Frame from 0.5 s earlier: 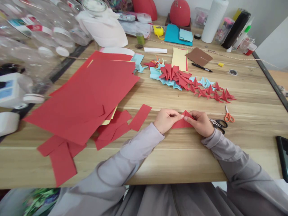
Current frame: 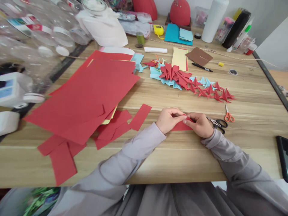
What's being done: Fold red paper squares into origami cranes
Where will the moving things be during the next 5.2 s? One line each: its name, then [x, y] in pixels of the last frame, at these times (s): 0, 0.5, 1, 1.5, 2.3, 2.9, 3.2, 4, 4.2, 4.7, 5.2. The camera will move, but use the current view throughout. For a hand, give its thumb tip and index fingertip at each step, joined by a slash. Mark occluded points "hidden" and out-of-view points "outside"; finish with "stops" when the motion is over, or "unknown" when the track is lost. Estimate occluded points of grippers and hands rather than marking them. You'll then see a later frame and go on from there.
small folded red paper: [183, 125] [181, 127] [182, 127] [181, 129] [182, 124] [185, 119] stops
left hand: [188, 117]/[186, 118] [189, 116]/[184, 121] [190, 117]/[184, 121] [190, 119]/[185, 121] [186, 110]/[185, 117] [185, 116]/[185, 113] stops
right hand: [181, 121]/[186, 125] [181, 123]/[184, 126] [181, 124]/[183, 126] [183, 123]/[189, 130] [184, 117]/[187, 124] [186, 116]/[184, 119] [186, 117]/[183, 118] [186, 115]/[185, 119] stops

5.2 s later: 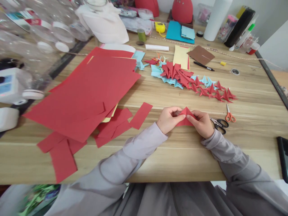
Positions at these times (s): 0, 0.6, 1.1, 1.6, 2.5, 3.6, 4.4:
small folded red paper: [185, 118] [185, 119] [188, 126] [188, 126] [190, 126] [186, 118] [184, 124]
left hand: [187, 116]/[186, 115] [187, 114]/[186, 118] [189, 119]/[186, 125] [186, 117]/[181, 125] [190, 119]/[184, 125] [185, 113]/[183, 115] [189, 119]/[189, 116]
right hand: [186, 116]/[186, 120] [185, 117]/[188, 122] [186, 115]/[187, 119] [187, 114]/[190, 119] [190, 115]/[191, 119] [188, 114]/[188, 118] [183, 122]/[190, 126]

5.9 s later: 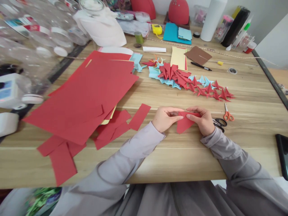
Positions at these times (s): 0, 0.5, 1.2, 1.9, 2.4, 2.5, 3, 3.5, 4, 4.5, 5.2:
small folded red paper: [185, 121] [185, 118] [185, 124] [185, 123] [185, 119] [185, 118] [184, 122] [182, 129] [182, 126] stops
left hand: [184, 118]/[184, 111] [185, 114]/[182, 109] [186, 118]/[183, 117] [185, 113]/[181, 117] [186, 112]/[182, 111] [185, 112]/[181, 111] [185, 112]/[182, 116] [187, 117]/[181, 123] [184, 109]/[183, 119] [186, 115]/[184, 113] [187, 114]/[185, 112]
right hand: [186, 115]/[186, 112] [186, 115]/[187, 107] [188, 112]/[188, 117] [187, 112]/[189, 117] [191, 108]/[191, 113] [190, 110]/[191, 113] [186, 115]/[187, 111] [181, 122]/[185, 122] [182, 119]/[186, 120] [181, 121]/[183, 122] [182, 120]/[187, 122]

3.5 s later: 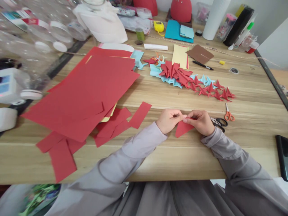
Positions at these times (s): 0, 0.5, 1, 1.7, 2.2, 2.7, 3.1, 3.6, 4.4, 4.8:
small folded red paper: [183, 128] [183, 125] [183, 124] [184, 124] [186, 121] [186, 124] [188, 127] [191, 122] [187, 127] [187, 124]
left hand: [189, 116]/[182, 122] [185, 108]/[184, 118] [187, 114]/[186, 112] [188, 114]/[187, 112] [186, 115]/[184, 111] [191, 119]/[181, 112] [190, 122]/[180, 114] [189, 118]/[190, 109] [188, 120]/[190, 109] [188, 116]/[190, 106]
right hand: [182, 121]/[186, 121] [183, 118]/[187, 119] [182, 120]/[184, 121] [184, 119]/[188, 122] [189, 111]/[188, 113] [185, 116]/[186, 116] [185, 116]/[188, 121] [191, 110]/[195, 116] [186, 116]/[188, 121] [187, 112]/[188, 117]

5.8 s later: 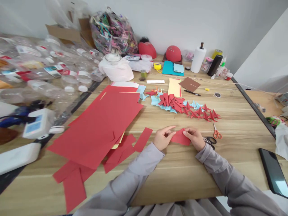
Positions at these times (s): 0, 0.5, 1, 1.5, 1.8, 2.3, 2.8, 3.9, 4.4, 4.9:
right hand: [183, 132]/[183, 135] [184, 131]/[188, 137] [177, 138]/[182, 140] [179, 135]/[180, 138] [180, 136]/[181, 135] [180, 136]/[180, 134] [180, 135]/[180, 135] [179, 135]/[180, 136] [182, 131]/[180, 134] [181, 132]/[179, 134]

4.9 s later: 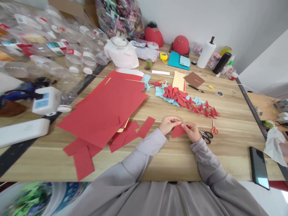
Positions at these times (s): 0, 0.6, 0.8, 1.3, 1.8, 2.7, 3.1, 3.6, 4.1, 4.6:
left hand: [182, 123]/[181, 121] [181, 120]/[179, 119] [180, 120]/[178, 116] [181, 121]/[178, 116] [181, 121]/[179, 118] [182, 122]/[182, 116] [183, 124]/[182, 120] [182, 124]/[182, 121] stops
right hand: [181, 125]/[179, 126] [183, 123]/[180, 127] [184, 120]/[180, 124] [186, 119]/[182, 125] [187, 119]/[183, 124] [183, 121]/[183, 125] [182, 123]/[184, 127] [181, 124]/[183, 128] stops

